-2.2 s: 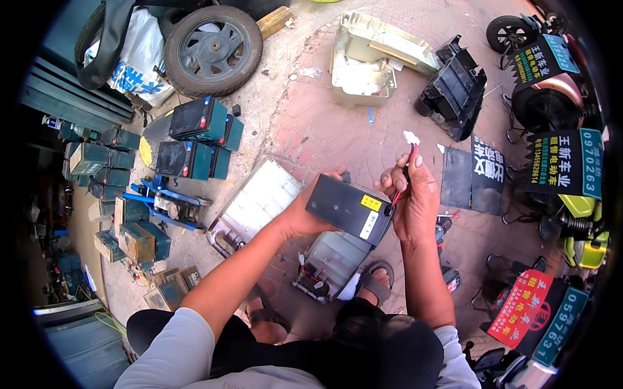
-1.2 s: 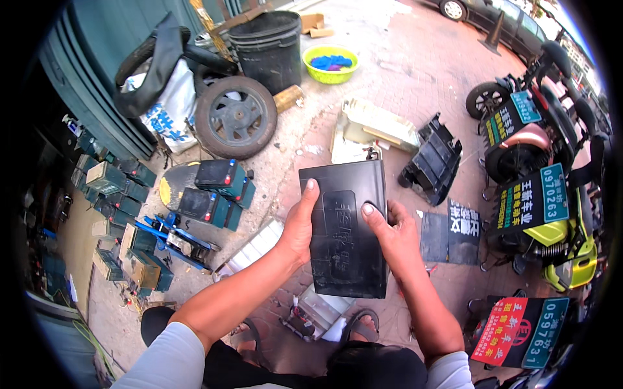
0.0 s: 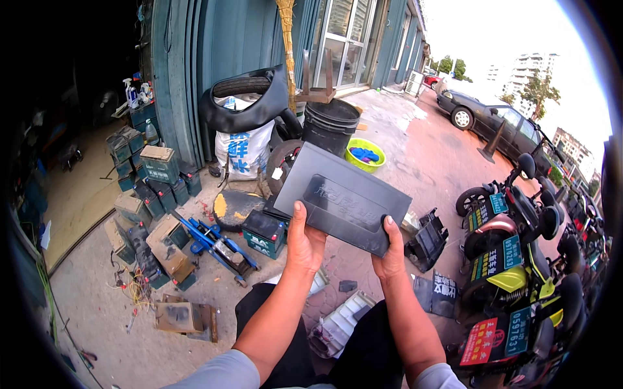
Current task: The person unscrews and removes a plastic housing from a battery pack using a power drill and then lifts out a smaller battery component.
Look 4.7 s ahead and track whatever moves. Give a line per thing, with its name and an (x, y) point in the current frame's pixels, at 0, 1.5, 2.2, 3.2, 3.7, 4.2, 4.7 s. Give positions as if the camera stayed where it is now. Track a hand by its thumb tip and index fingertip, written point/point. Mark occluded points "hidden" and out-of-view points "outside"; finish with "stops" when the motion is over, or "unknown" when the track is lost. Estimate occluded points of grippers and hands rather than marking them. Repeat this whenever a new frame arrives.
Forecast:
black battery pack with red lead: (342, 199) (337, 228) (323, 236) (380, 215) (372, 204) (372, 223) (373, 230)
left hand: (295, 203)/(313, 190) (285, 208)/(318, 198) (291, 213)/(318, 210) (297, 213)/(339, 214) (338, 224)/(337, 210) (314, 215)/(324, 206) (318, 211)/(326, 206)
right hand: (389, 218)/(376, 208) (356, 250)/(327, 255) (354, 241)/(340, 252) (417, 220)/(392, 209) (372, 235)/(387, 209) (455, 235)/(417, 206) (427, 227)/(412, 214)

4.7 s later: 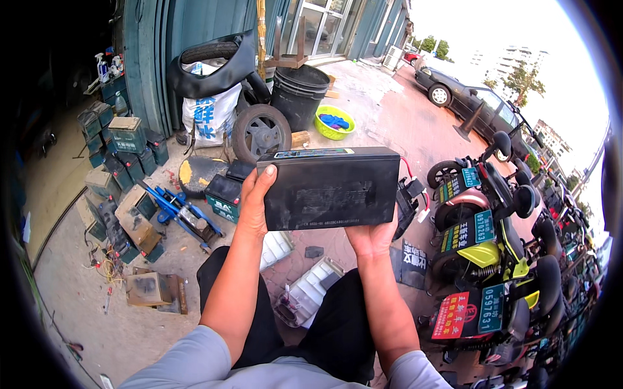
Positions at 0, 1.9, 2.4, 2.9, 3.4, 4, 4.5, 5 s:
black battery pack with red lead: (330, 190) (343, 208) stops
left hand: (271, 168)/(281, 164) (289, 176)/(299, 175) stops
right hand: (389, 190)/(373, 175) (393, 214)/(381, 200) stops

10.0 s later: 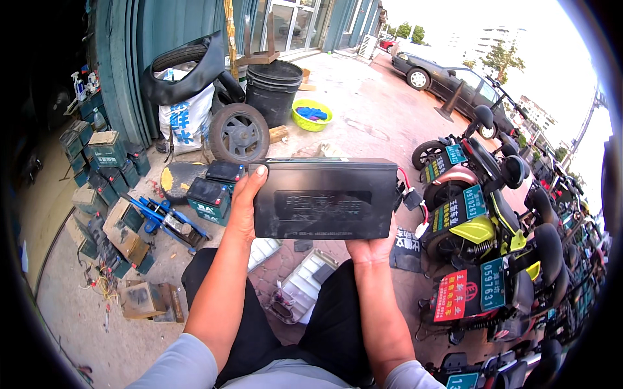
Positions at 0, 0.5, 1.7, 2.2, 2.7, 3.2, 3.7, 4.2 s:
black battery pack with red lead: (323, 199) (323, 199) (325, 199) (326, 199) (325, 197) (323, 185) (306, 158) (281, 157)
left hand: (261, 168)/(277, 168) (261, 167)/(278, 170) (263, 167)/(279, 167) (264, 168)/(279, 168) (260, 167)/(279, 167) (255, 165)/(278, 164) (243, 169)/(275, 157) (230, 170)/(261, 152)
right hand: (384, 201)/(371, 189) (384, 201)/(372, 191) (385, 201)/(371, 187) (386, 200)/(371, 184) (390, 198)/(373, 183) (411, 212)/(382, 181) (308, 222)/(358, 136) (259, 230)/(322, 132)

